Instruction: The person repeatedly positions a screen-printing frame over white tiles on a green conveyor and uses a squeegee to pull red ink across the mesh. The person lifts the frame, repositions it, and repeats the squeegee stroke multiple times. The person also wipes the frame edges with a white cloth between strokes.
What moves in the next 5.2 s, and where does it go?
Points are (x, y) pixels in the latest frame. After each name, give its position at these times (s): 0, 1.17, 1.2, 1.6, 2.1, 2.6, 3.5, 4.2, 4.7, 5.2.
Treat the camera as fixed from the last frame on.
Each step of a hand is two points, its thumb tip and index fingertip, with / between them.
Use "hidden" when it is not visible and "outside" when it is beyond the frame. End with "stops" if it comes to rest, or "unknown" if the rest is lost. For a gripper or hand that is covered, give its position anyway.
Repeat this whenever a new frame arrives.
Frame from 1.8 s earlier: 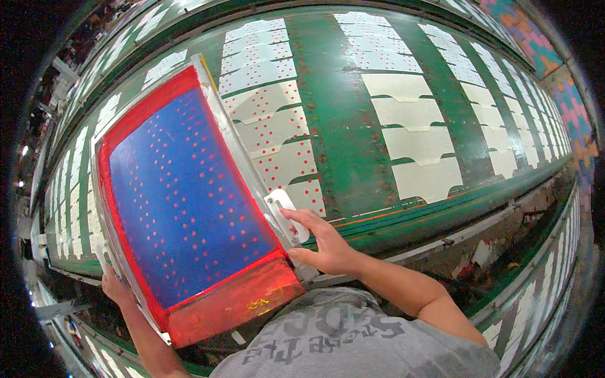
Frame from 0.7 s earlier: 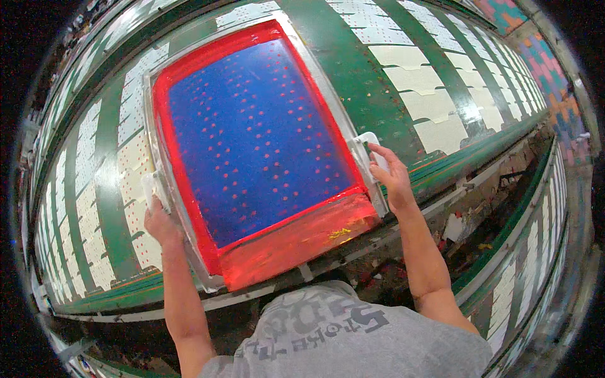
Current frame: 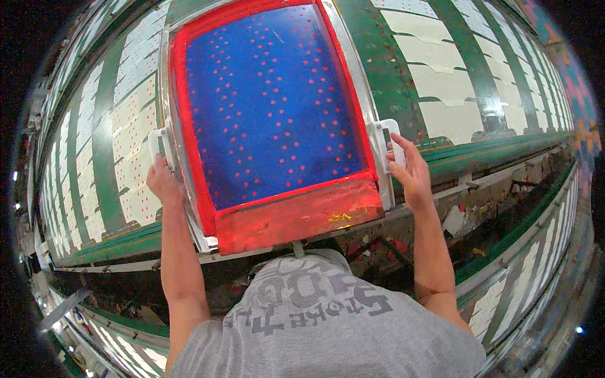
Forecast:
aluminium screen-printing frame with blue mesh and red border: (274, 113) (276, 121) (277, 121) (274, 116) (267, 114) (262, 105) (269, 117) (278, 112) (268, 108) (272, 107)
red ink-stained wooden squeegee: (301, 217) (287, 216) (287, 218) (287, 214) (260, 93) (245, 24) (256, 53) (285, 206) (288, 215) (292, 213)
left hand: (158, 154)/(167, 158) (174, 120)/(177, 112) (175, 119)/(178, 111) (174, 121)/(177, 107) (171, 126)/(173, 115) (170, 131)/(170, 118) (170, 127)/(171, 116) (175, 133)/(169, 132) (170, 148)/(168, 153) (165, 151)/(164, 161)
right hand: (390, 164)/(393, 136) (307, 223)/(290, 210) (307, 225)/(290, 212) (297, 216)/(284, 202) (267, 94)/(257, 88) (249, 24)/(243, 22) (265, 51)/(257, 48) (300, 207)/(285, 198) (303, 244)/(292, 219) (378, 148)/(384, 122)

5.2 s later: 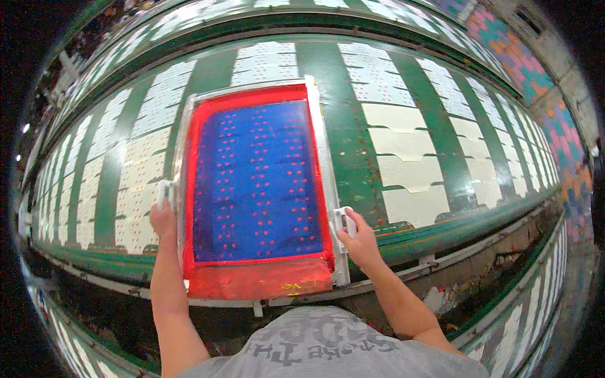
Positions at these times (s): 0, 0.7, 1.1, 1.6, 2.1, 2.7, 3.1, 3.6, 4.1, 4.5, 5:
aluminium screen-printing frame with blue mesh and red border: (257, 186) (277, 175) (364, 169) (405, 173) (409, 175) (389, 178) (397, 180) (400, 186) (397, 179) (393, 174) (391, 172)
red ink-stained wooden squeegee: (260, 280) (279, 278) (374, 260) (416, 254) (419, 253) (426, 251) (423, 244) (425, 248) (411, 170) (389, 114) (388, 116)
left hand: (164, 198)/(161, 206) (166, 192)/(169, 198) (241, 177)/(241, 180) (299, 178)/(295, 186) (310, 179)/(304, 182) (317, 182)/(309, 189) (321, 184)/(311, 173) (328, 183)/(314, 171) (324, 189)/(310, 177) (323, 194)/(309, 183) (324, 195)/(307, 182)
right hand: (340, 232)/(348, 209) (365, 220)/(367, 200) (436, 204)/(436, 192) (463, 205)/(461, 196) (465, 206)/(463, 197) (438, 267)/(434, 255) (435, 247)/(426, 238) (435, 250)/(428, 240) (419, 172)/(412, 166) (398, 117)/(394, 112) (397, 116)/(390, 111)

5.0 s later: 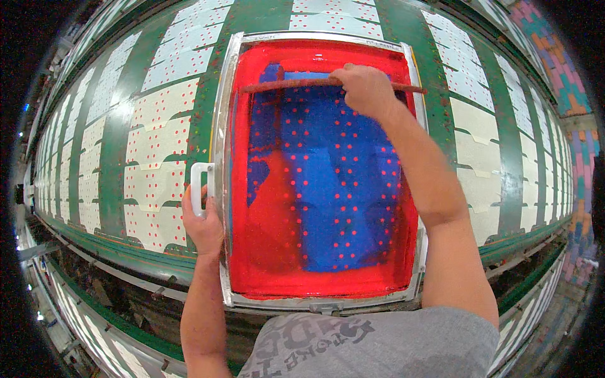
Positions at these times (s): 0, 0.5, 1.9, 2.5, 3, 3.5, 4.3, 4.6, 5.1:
aluminium screen-printing frame with blue mesh and red border: (321, 170) (320, 169) (332, 187) (329, 166) (338, 184) (346, 181) (467, 190) (479, 189) (478, 189)
red ink-stained wooden squeegee: (331, 84) (332, 49) (329, 285) (332, 293) (326, 288) (328, 293) (447, 273) (462, 271) (462, 268)
left hand: (210, 199)/(191, 184) (209, 201)/(192, 187) (214, 180)/(203, 169) (199, 176)/(193, 175) (192, 179)/(185, 178) (192, 175)/(184, 182) (355, 170)/(341, 176) (399, 182)/(388, 187) (397, 183)/(385, 185)
right hand: (348, 85)/(338, 77) (351, 56)/(339, 46) (347, 287)/(334, 275) (340, 308)/(326, 295) (424, 261)/(436, 235) (429, 268)/(441, 238) (501, 237)/(505, 220) (507, 236)/(510, 220) (508, 237)/(513, 221)

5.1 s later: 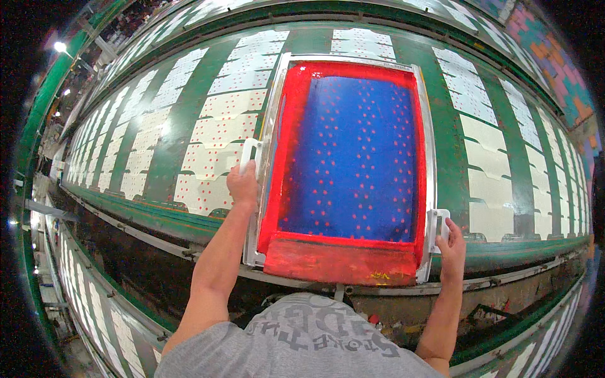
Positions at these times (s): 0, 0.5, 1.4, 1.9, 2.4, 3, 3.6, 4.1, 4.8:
aluminium screen-printing frame with blue mesh and red border: (350, 165) (345, 168) (348, 172) (348, 168) (347, 167) (347, 166) (348, 176) (352, 179) (342, 168)
red ink-stained wooden squeegee: (340, 263) (344, 264) (355, 261) (359, 149) (358, 101) (358, 88) (359, 149) (354, 253) (315, 258)
left hand: (251, 161)/(250, 166) (260, 169)/(255, 172) (261, 169)/(251, 155) (254, 172)/(246, 159) (250, 176)/(241, 162) (248, 175)/(240, 164) (252, 167)/(244, 155) (255, 162)/(246, 150) (242, 160)/(234, 161)
right hand: (437, 238)/(447, 218) (365, 287)/(355, 272) (356, 266)/(347, 248) (364, 150)/(358, 140) (363, 102)/(359, 96) (366, 90)/(360, 85) (367, 151)/(362, 145) (360, 258)/(352, 247) (402, 268)/(402, 247)

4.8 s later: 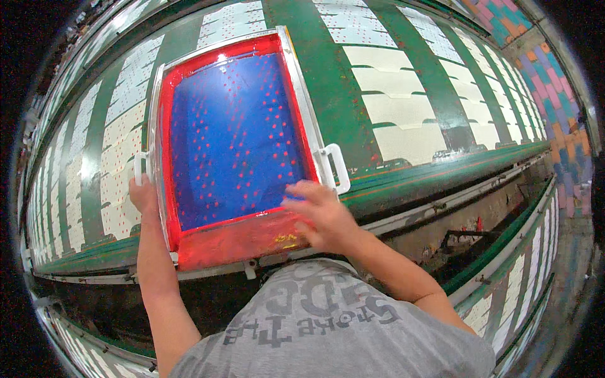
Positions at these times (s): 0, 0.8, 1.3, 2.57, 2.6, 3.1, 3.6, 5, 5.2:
aluminium screen-printing frame with blue mesh and red border: (236, 144) (241, 141) (309, 114) (380, 119) (379, 119) (382, 118) stops
red ink-stained wooden squeegee: (246, 239) (255, 246) (318, 213) (400, 205) (400, 205) (400, 205) (406, 201) (407, 175) (390, 133)
left hand: (143, 174)/(138, 177) (139, 175)/(138, 183) (174, 140)/(174, 148) (299, 129)/(294, 138) (300, 129)/(295, 138) (307, 125)/(291, 120) (307, 126)/(293, 112) (309, 129)/(293, 111) (307, 132)/(291, 116)
right hand: (303, 223)/(289, 201) (331, 168)/(329, 154) (406, 135)/(401, 126) (472, 173)/(481, 172) (472, 174)/(481, 172) (481, 155)/(486, 148) (436, 212)/(430, 197) (429, 168)/(421, 157) (415, 127)/(405, 118)

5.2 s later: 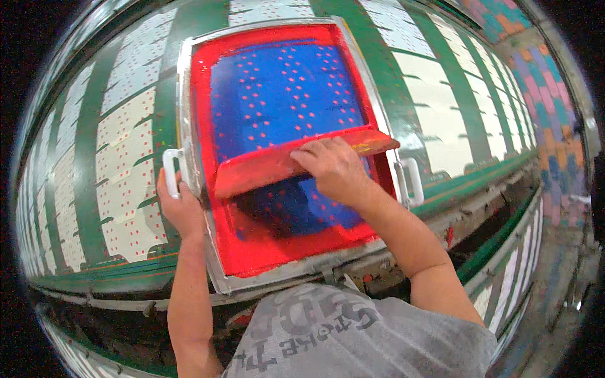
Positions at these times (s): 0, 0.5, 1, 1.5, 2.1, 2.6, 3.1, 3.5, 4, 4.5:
aluminium screen-printing frame with blue mesh and red border: (288, 144) (286, 141) (285, 139) (282, 138) (289, 146) (295, 151) (294, 145) (277, 138) (301, 142) (327, 132)
red ink-stained wooden squeegee: (304, 161) (281, 65) (282, 63) (276, 41) (293, 106) (320, 219) (315, 241) (283, 237) (308, 248) (317, 244)
left hand: (181, 185)/(163, 169) (181, 190)/(162, 174) (180, 190)/(163, 174) (179, 190)/(162, 175) (179, 184)/(164, 169) (180, 175)/(164, 162) (172, 173)/(158, 162) (164, 177)/(155, 175) (166, 176)/(163, 186) (169, 162)/(168, 172)
right hand: (315, 166)/(298, 154) (289, 64)/(275, 58) (288, 62)/(274, 55) (283, 41)/(273, 37) (302, 107)/(290, 103) (333, 231)/(319, 224) (333, 267)/(318, 251) (391, 224)/(391, 201) (403, 192)/(403, 170) (432, 181)/(431, 159)

